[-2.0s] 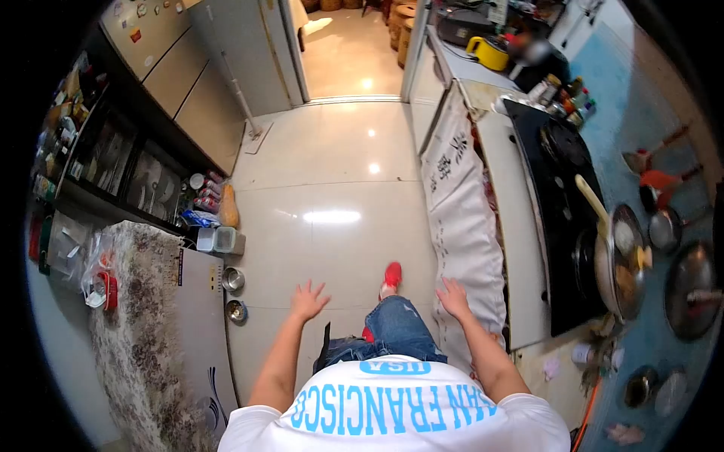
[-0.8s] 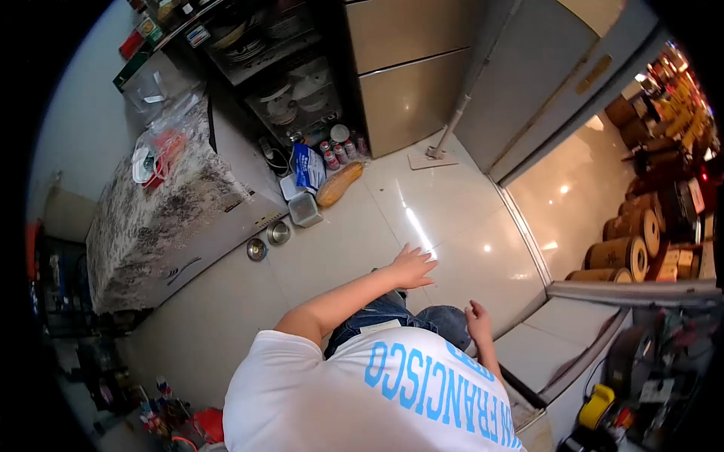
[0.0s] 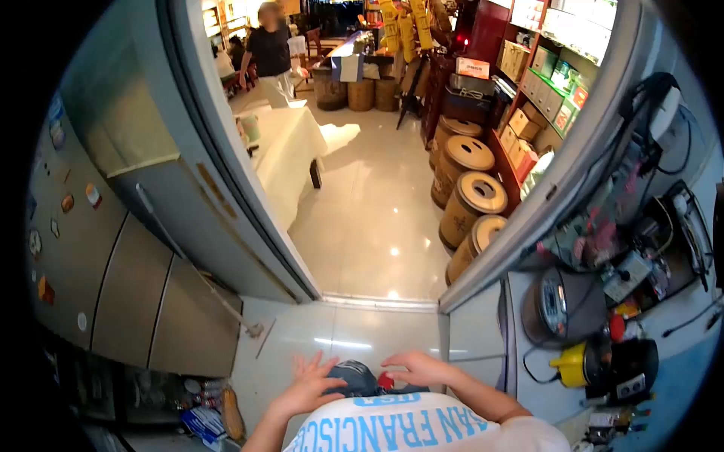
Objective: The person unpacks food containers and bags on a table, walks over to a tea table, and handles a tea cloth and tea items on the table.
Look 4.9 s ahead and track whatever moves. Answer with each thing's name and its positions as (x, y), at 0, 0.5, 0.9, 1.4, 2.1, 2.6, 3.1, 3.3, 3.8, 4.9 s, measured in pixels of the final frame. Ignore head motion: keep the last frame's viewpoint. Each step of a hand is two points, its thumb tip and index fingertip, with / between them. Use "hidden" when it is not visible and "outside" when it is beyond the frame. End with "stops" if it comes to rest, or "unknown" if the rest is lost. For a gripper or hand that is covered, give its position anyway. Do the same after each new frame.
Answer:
translucent plastic sheet: hidden hidden (200, 134) (200, 134) (200, 134) (200, 134) (200, 134) (200, 134) (211, 143) (220, 114)
clear plastic bag with red print: hidden hidden hidden hidden hidden hidden hidden (199, 140) (199, 140) (210, 89)
left hand: (342, 399)/(343, 387) (348, 238)/(348, 229) (343, 173)/(341, 169) (347, 139)/(341, 139) (285, 117)/(281, 119) (282, 102)/(277, 102) (252, 91)/(246, 89) (241, 96)/(235, 97) (231, 112)/(222, 115) (219, 71)/(209, 72)
right hand: (390, 376)/(384, 366) (393, 230)/(391, 225) (393, 168)/(390, 165) (387, 124)/(383, 124) (315, 102)/(312, 103) (283, 103)/(274, 104) (255, 120)/(248, 122) (251, 120)/(245, 122) (239, 113)/(234, 121) (232, 89)/(225, 92)

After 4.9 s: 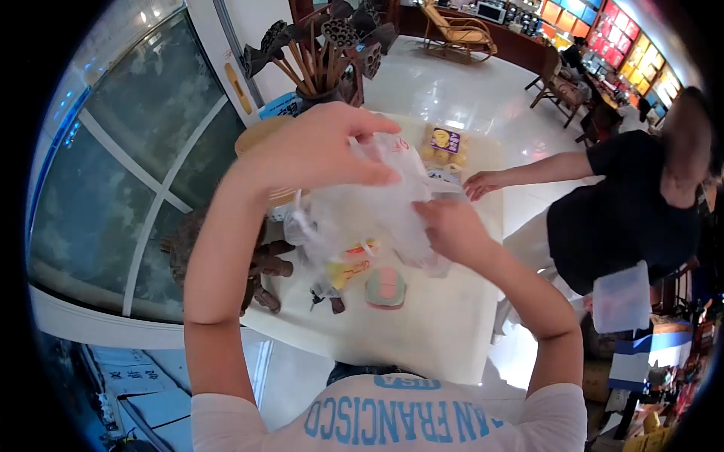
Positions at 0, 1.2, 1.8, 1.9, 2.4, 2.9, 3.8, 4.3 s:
translucent plastic sheet: (368, 215) (471, 343) (462, 322) (465, 327) (443, 339) (423, 347) (435, 305) (420, 313)
clear plastic bag with red print: (390, 153) (343, 185) (346, 186) (346, 179) (352, 173) (354, 179) stops
left hand: (369, 168)/(385, 116) (344, 205)/(355, 193) (352, 213)/(349, 207) (355, 208)/(360, 196) (360, 202)/(360, 198) (429, 238)/(441, 231) (418, 340)/(407, 338) (414, 335)/(412, 324)
right hand: (435, 228)/(416, 209) (523, 334)/(518, 321) (527, 334)/(518, 317) (525, 337)/(515, 321) (501, 342)/(492, 330) (487, 352)/(495, 333) (513, 305)/(518, 292) (472, 334)/(476, 323)

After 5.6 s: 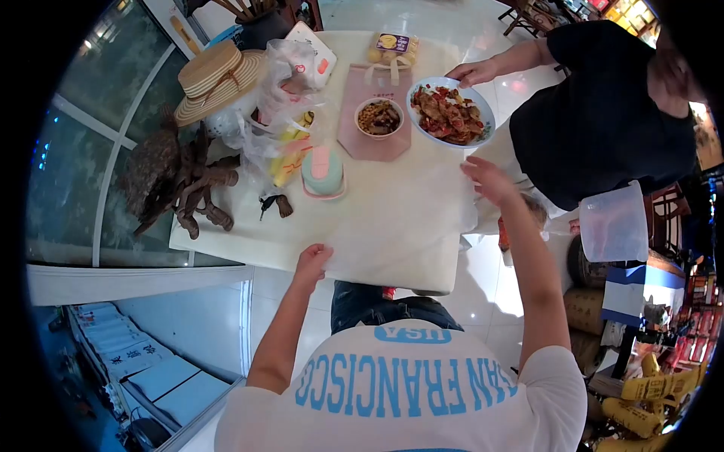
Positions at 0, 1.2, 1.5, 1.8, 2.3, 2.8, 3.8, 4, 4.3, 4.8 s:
translucent plastic sheet: (398, 220) (396, 237) (394, 233) (398, 228) (397, 216) (395, 203) stops
white bowl of beans and meat: (379, 118) (379, 118) (379, 118) (379, 118) (379, 118) (379, 118) (388, 106) (394, 141) (397, 171) (397, 172)
plate of meat with red peppers: (450, 113) (424, 183) (414, 207) (400, 229) (393, 233) stops
left hand: (329, 248)/(328, 252) (378, 232)/(378, 210) (375, 265)/(379, 253) (376, 268)/(377, 258) (371, 277)/(370, 270) (404, 178)/(397, 153) (345, 221)/(343, 209) (329, 234)/(328, 228) (338, 243)/(336, 239) (322, 227)/(309, 218)
right hand: (467, 167)/(465, 164) (425, 236)/(424, 198) (428, 217)/(427, 186) (437, 221)/(436, 202) (441, 217)/(441, 208) (421, 126)/(421, 120) (410, 112)/(403, 106) (418, 144)/(409, 138) (416, 175)/(411, 166) (417, 179)/(416, 169)

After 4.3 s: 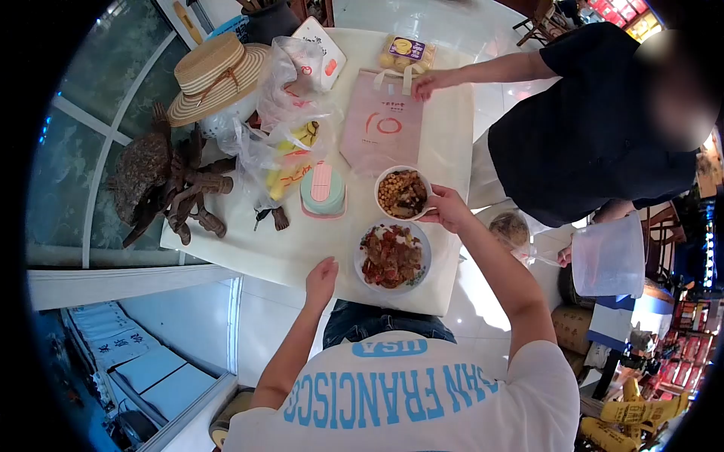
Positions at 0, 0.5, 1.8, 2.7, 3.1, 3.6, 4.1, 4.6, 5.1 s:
translucent plastic sheet: (396, 226) (396, 226) (396, 226) (395, 228) (396, 228) (396, 217) (392, 178) (387, 176) (390, 168)
white bowl of beans and meat: (403, 193) (402, 194) (401, 194) (401, 194) (402, 194) (402, 184) (395, 146) (391, 146) (394, 138)
plate of meat with red peppers: (393, 255) (393, 255) (393, 255) (393, 255) (392, 257) (394, 250) (390, 210) (383, 207) (387, 199)
mint green cup with pink trim: (324, 190) (324, 190) (290, 214) (282, 228) stops
left hand: (335, 263)/(332, 257) (320, 245)/(306, 233) (313, 223)/(269, 195) (367, 173)/(362, 185) (379, 183)/(376, 190) (375, 172)/(380, 171) (373, 133)/(374, 130) (355, 124)/(353, 132) (372, 145)/(358, 138)
right hand: (422, 201)/(417, 188) (423, 204)/(422, 191) (454, 239)/(462, 236) (434, 186)/(433, 187) (429, 191)/(424, 187) (430, 179)/(426, 176) (420, 141)/(417, 140) (427, 131)/(425, 133) (427, 180)/(427, 162)

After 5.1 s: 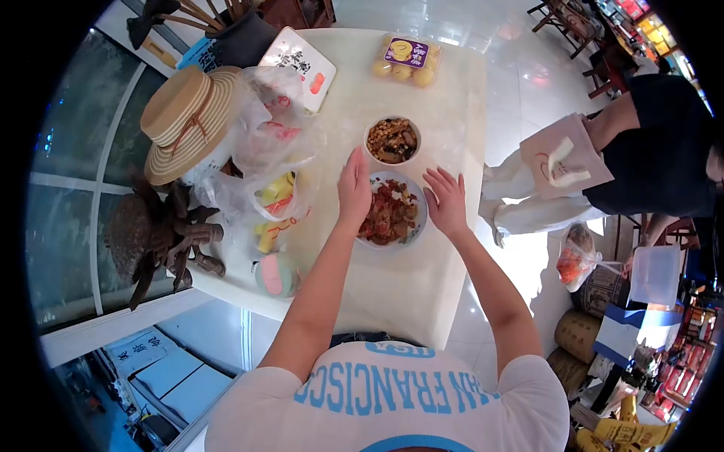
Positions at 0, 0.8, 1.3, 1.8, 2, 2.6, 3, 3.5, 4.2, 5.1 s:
mint green cup with pink trim: (275, 275) (275, 275) (275, 275) (275, 275) (268, 276) (291, 293) (298, 298) hidden hidden hidden
left hand: (366, 161)/(351, 147) (364, 280)/(358, 262) (282, 335)/(280, 326) (202, 293)/(203, 285) (218, 296)/(217, 283) (250, 286)/(253, 267) (333, 128)/(337, 92) (390, 177)/(409, 130) (479, 450)/(506, 434) (569, 379)/(578, 361)
right hand: (430, 190)/(431, 171) (383, 283)/(375, 267) (396, 313)/(402, 313) (282, 314)/(283, 281) (264, 302)/(250, 262) (284, 313)/(283, 277) (331, 337)/(357, 322) unknown

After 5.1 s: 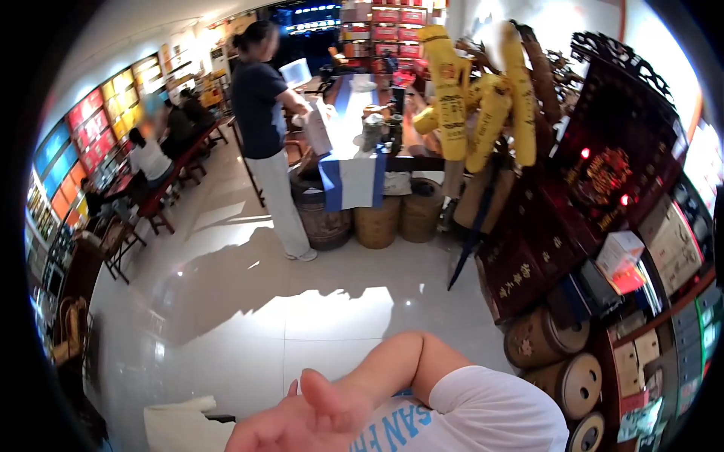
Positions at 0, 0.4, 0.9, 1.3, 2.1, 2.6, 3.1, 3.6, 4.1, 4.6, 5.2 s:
left hand: (309, 401)/(295, 383) (292, 405)/(275, 387) (304, 397)/(307, 391) (287, 347)/(288, 345) (215, 324)/(218, 323) (169, 289)/(170, 291) (156, 242)/(157, 240) (146, 224)/(145, 223) (133, 197)/(132, 197) (152, 164)/(153, 165) (168, 146)/(168, 148)
right hand: (300, 364)/outside (282, 350)/(268, 355) (367, 334)/(371, 336) (358, 305)/(358, 310) (254, 252)/(255, 262) (199, 239)/(202, 243) (171, 213)/(173, 220) (170, 213)/(172, 219) (146, 190)/(148, 188) (166, 164)/(168, 164) (176, 144)/(178, 144)

